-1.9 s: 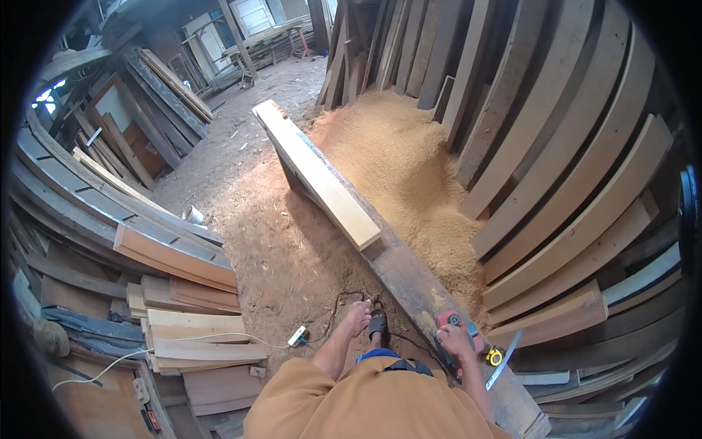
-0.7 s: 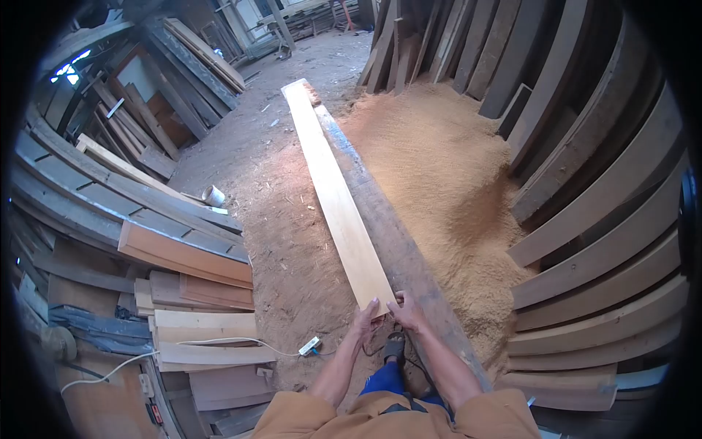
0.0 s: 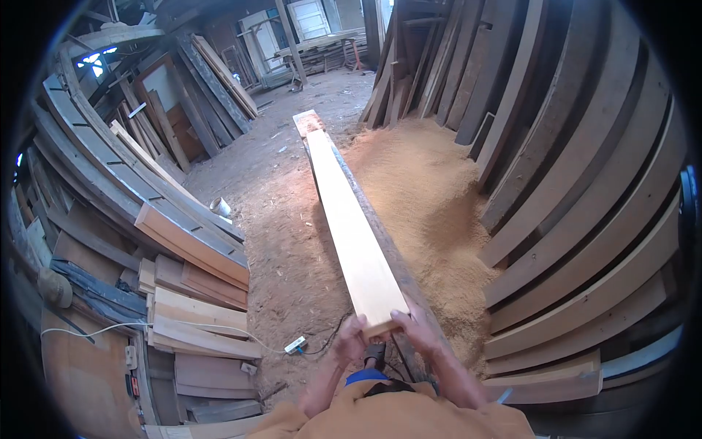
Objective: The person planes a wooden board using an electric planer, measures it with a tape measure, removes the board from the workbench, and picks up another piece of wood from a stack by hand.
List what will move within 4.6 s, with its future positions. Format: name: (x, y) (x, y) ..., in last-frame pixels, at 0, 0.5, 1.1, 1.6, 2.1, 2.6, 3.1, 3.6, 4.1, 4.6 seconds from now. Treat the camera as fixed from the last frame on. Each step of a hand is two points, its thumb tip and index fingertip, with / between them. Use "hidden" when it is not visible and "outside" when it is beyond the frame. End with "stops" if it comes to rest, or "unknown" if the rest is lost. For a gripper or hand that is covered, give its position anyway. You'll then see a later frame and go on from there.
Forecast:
long pale wooden board: (352, 230) (320, 177) (322, 176) (332, 168) (327, 165) (312, 176) (338, 204) (364, 236) (356, 230) (356, 230)
red and teal electric planer: hidden (446, 377) (446, 377) (436, 384) (436, 386) (448, 378) (450, 378) (458, 370) (418, 304) (402, 315)
black planer power cord: (338, 327) (338, 327) (338, 327) (338, 327) (338, 327) (338, 327) (338, 327) (338, 327) (380, 349) (355, 370)
left hand: (361, 319)/(381, 310) (292, 221)/(315, 197) (293, 221)/(316, 198) (322, 205)/(341, 190) (319, 196)/(340, 182) (276, 218)/(299, 195) (308, 251)/(344, 235) (397, 329)/(392, 338) (418, 406)/(419, 401) (335, 360)/(325, 362)
right hand: (394, 312)/(393, 295) (397, 301)/(390, 293) (451, 359)/(457, 357) (438, 396)/(446, 384) (439, 388)/(446, 380) (444, 400)/(450, 394) (444, 399)/(448, 395) (454, 394)/(458, 383) (433, 317)/(435, 312) (411, 312)/(407, 316)

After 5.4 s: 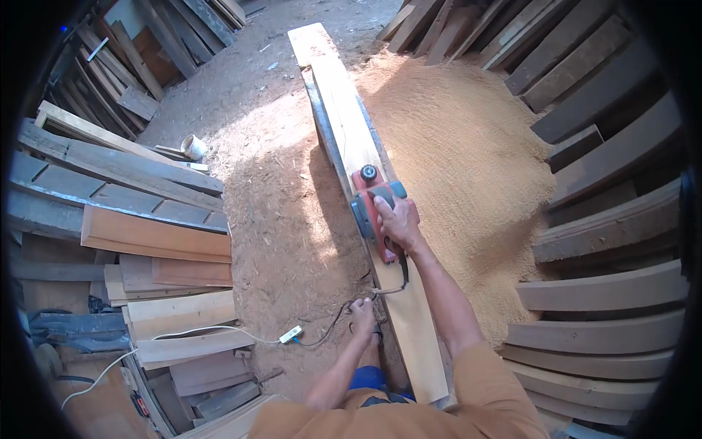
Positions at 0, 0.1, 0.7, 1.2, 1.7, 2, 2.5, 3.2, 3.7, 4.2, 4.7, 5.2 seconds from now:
red and teal electric planer: (376, 209) (370, 182) (414, 246) (379, 160) (379, 183) (386, 224) (355, 138) (439, 354) (455, 416) (446, 374) (433, 339) (418, 290)
black planer power cord: (371, 294) (367, 281) (367, 281) (367, 281) (367, 281) (367, 281) (367, 281) (376, 357) (383, 410) (359, 389) (348, 372) (342, 345)
left hand: (368, 298)/(362, 301) (386, 291)/(372, 288) (385, 302)/(379, 293) (392, 293)/(385, 285) (387, 296)/(380, 287) (387, 303)/(380, 294) (387, 292)/(380, 283) (341, 346)/(357, 342) (357, 395)/(362, 395) (329, 382)/(337, 380) (304, 370)/(318, 364) (291, 338)/(305, 334)
right hand: (377, 198)/(379, 207) (367, 165)/(371, 177) (417, 256)/(416, 255) (375, 145)/(379, 160) (378, 182)/(378, 189) (385, 235)/(390, 236) (351, 116)/(351, 130) (440, 364)/(444, 338) (456, 432)/(456, 419) (446, 387)/(446, 374) (434, 345)/(432, 334) (421, 293)/(421, 285)

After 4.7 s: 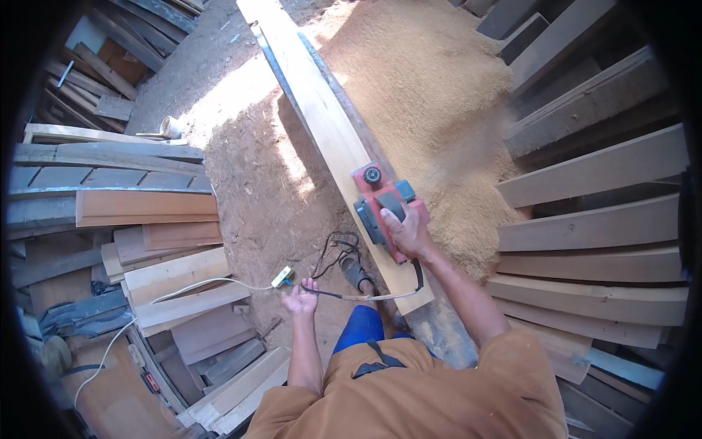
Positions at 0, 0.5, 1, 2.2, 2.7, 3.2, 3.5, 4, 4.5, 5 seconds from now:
red and teal electric planer: (385, 211) (356, 159) (326, 116) (293, 51) (281, 30) (274, 18) (269, 9) (264, 0) outside (301, 35)
black planer power cord: (327, 291) (314, 258) (313, 230) (350, 221) stops
left hand: (280, 291)/(297, 287) (261, 256)/(278, 254) (264, 237)/(281, 239) (268, 133)/(280, 142) (267, 79)/(276, 83) (270, 62)/(274, 71) (271, 66)/(274, 74) (271, 65)/(271, 74) (273, 68)/(274, 77) (272, 62)/(272, 72)
right hand: (383, 212)/(387, 211) (355, 155)/(364, 159) (325, 102)/(332, 114) (285, 42)/(299, 54) (274, 24)/(288, 30) (267, 11)/(283, 19) (264, 3)/(271, 9) outside/(267, 1) outside (306, 27)/(309, 40)

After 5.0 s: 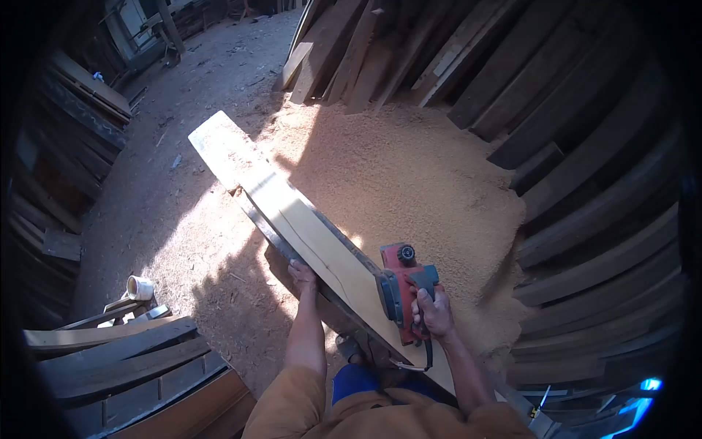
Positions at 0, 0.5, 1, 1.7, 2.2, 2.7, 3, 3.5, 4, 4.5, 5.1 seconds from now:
red and teal electric planer: (407, 292) (498, 373) (534, 396) (524, 415) (523, 420) (518, 420) (513, 417) (502, 411) (486, 403) (459, 386) (432, 362)
black planer power cord: (399, 363) (399, 363) (399, 363) (399, 363) (399, 363) (399, 363) (399, 363) (498, 423) (483, 423) (449, 423) (422, 417)
left hand: (294, 258)/(291, 264) (411, 330)/(402, 307) (461, 391)/(461, 373) (470, 405)/(471, 391) (473, 411)/(460, 403) (467, 416)/(464, 408) (483, 420)/(471, 416) (497, 421)/(481, 414) (478, 424)/(474, 421) (445, 425)/(442, 426) (411, 419)/(408, 418)
right hand: (420, 289)/(414, 293) (509, 369)/(501, 370) (539, 392)/(532, 391) (539, 407)/(530, 408) (533, 416)/(525, 416) (526, 426)/(519, 419) (520, 425)/(514, 417) (508, 417)/(502, 409) (491, 406)/(483, 397) (464, 385)/(458, 380) (432, 356)/(434, 356)

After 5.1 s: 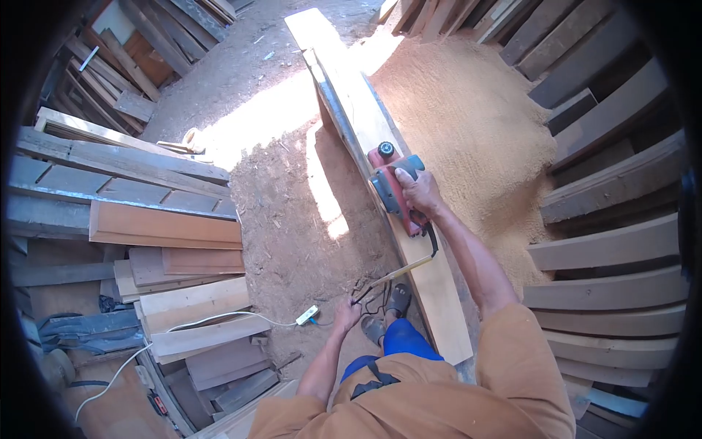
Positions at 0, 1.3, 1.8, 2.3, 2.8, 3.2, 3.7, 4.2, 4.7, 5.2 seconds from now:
red and teal electric planer: (397, 187) (335, 57) (322, 33) (325, 22) (413, 120) (500, 259) (511, 333) (491, 353) (465, 377) (449, 374)
black planer power cord: (367, 291) (473, 414) stops
left hand: (358, 306)/(357, 306) (328, 93)/(331, 100) (329, 96)/(325, 105) (330, 100)/(324, 108) (331, 100)/(314, 105) (414, 219)/(413, 191) (454, 285)/(457, 277) (443, 291)/(443, 266) (415, 344)/(428, 343) (407, 340)/(424, 341)
right hand: (397, 171)/(403, 187) (333, 47)/(341, 58) (319, 21)/(327, 32) (326, 10)/(327, 21) (426, 116)/(422, 129) (509, 259)/(502, 264) (527, 332)/(515, 333) (509, 357)/(497, 352) (469, 391)/(464, 386) (453, 392)/(451, 382)

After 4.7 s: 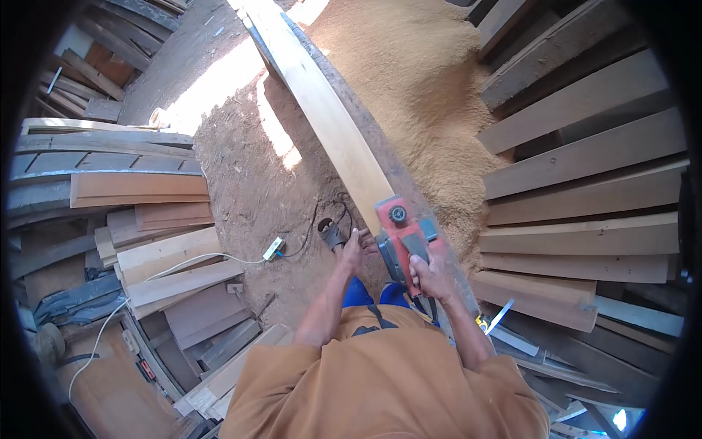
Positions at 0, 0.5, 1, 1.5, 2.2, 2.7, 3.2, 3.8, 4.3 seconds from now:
red and teal electric planer: (405, 241) (383, 238) (351, 187) (317, 132) (285, 77) (271, 47) (250, 16) (242, 0) outside
black planer power cord: (329, 206) (329, 206) (387, 269) (357, 240) (332, 203) (341, 178) stops
left hand: (355, 227)/(374, 230) (349, 229)/(369, 230) (390, 281)/(397, 269) (357, 251)/(358, 247) (315, 189)/(314, 188) (299, 143)/(296, 146) (258, 45)/(269, 45) (263, 46)/(271, 53) (259, 44)/(260, 53)
right hand: (413, 257)/(410, 259) (389, 256)/(392, 254) (352, 192)/(359, 199) (315, 126)/(323, 137) (281, 67)/(292, 80) (266, 38)/(276, 52) (247, 8)/(254, 18) outside/(246, 3) outside

